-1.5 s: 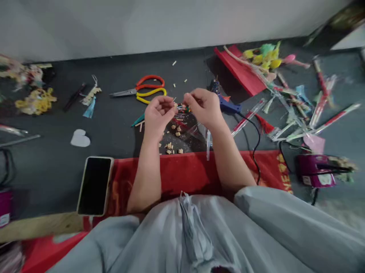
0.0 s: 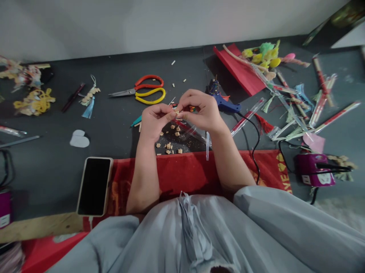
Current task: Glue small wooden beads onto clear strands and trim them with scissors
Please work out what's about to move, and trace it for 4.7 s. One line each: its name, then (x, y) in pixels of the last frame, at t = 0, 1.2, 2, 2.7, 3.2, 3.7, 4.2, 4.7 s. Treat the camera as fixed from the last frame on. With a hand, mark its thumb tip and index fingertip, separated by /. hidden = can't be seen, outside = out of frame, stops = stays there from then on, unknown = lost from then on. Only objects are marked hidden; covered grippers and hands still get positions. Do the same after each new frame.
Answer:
blue hot glue gun: (220, 100) (220, 100) (214, 98) (223, 85) (237, 71) (220, 83) (214, 87) (214, 89)
small wooden bead piece on a thin strand: (177, 110) (175, 106) (172, 103) stops
left hand: (178, 114)/(174, 115) (178, 108)/(176, 109) (170, 104)/(171, 106) (171, 104)/(172, 106) (174, 103)/(172, 105) stops
right hand: (174, 116)/(176, 113) (178, 107)/(176, 108) (221, 108)/(222, 96) (224, 95)/(226, 86) (231, 89)/(225, 88) (220, 95)/(214, 104) (216, 98)/(216, 109) (216, 99)/(213, 113)

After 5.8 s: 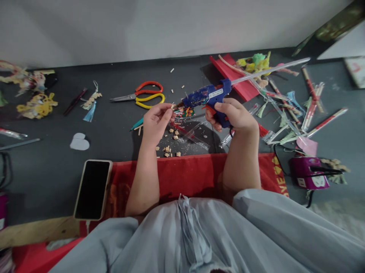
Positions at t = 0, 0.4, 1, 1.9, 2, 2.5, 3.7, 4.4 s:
blue hot glue gun: (210, 96) (214, 94) (212, 97) (213, 96) (212, 96) (213, 96) (211, 101) (217, 115)
right hand: (213, 104)/(212, 118) (215, 104)/(213, 116) (212, 107)/(210, 117) (212, 105)/(211, 118) (213, 105)/(213, 119) (212, 106)/(214, 119) (218, 114)/(215, 100) (212, 101)/(207, 95)

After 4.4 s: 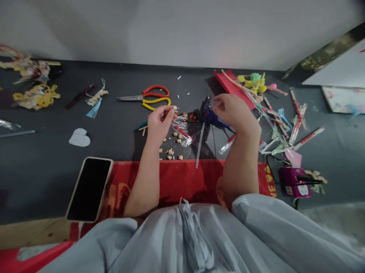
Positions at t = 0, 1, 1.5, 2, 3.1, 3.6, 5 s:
small wooden bead piece on a thin strand: (175, 108) (175, 108) (176, 108) (176, 109) (182, 112) (181, 111) (181, 114)
left hand: (176, 109)/(175, 108) (176, 109)/(175, 108) (176, 111)/(176, 108) (176, 110)/(176, 109) (183, 114)/(181, 116) (181, 113)/(182, 111) (182, 114)/(180, 114)
right hand: (216, 110)/(211, 104) (186, 105)/(186, 97) (186, 112)/(182, 104) (182, 114)/(182, 106) (185, 113)/(185, 108) (181, 113)/(185, 105) (182, 116)/(180, 115)

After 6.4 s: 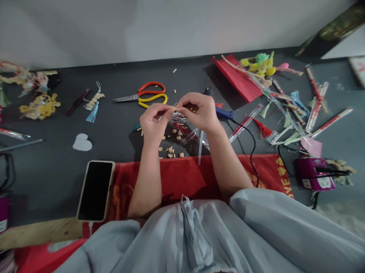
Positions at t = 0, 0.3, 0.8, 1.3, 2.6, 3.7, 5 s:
right hand: (176, 107)/(177, 111) (175, 108)/(175, 111) (173, 110)/(169, 106) (173, 109)/(170, 109) (174, 108)/(173, 110) (179, 110)/(172, 111) (178, 108)/(176, 112)

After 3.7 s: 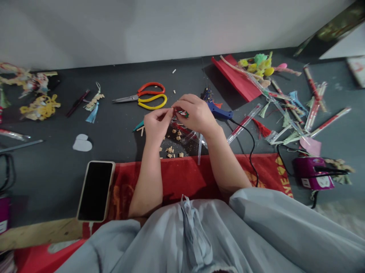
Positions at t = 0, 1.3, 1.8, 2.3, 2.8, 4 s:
left hand: (174, 108)/(174, 110) (172, 106)/(172, 113) (170, 106)/(173, 111) (170, 106)/(173, 111) (163, 104)/(168, 106) (166, 104)/(169, 108)
right hand: (178, 111)/(171, 111) (177, 109)/(176, 112) (197, 92)/(196, 99) (178, 110)/(177, 109) (192, 103)/(190, 106) (176, 111)/(173, 107)

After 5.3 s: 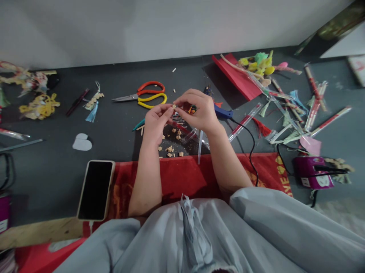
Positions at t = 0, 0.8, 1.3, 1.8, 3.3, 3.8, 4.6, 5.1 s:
left hand: (175, 107)/(172, 107) (177, 109)/(173, 110) (175, 107)/(174, 110) (175, 109)/(174, 108) (173, 107)/(173, 111) (176, 108)/(175, 114) stops

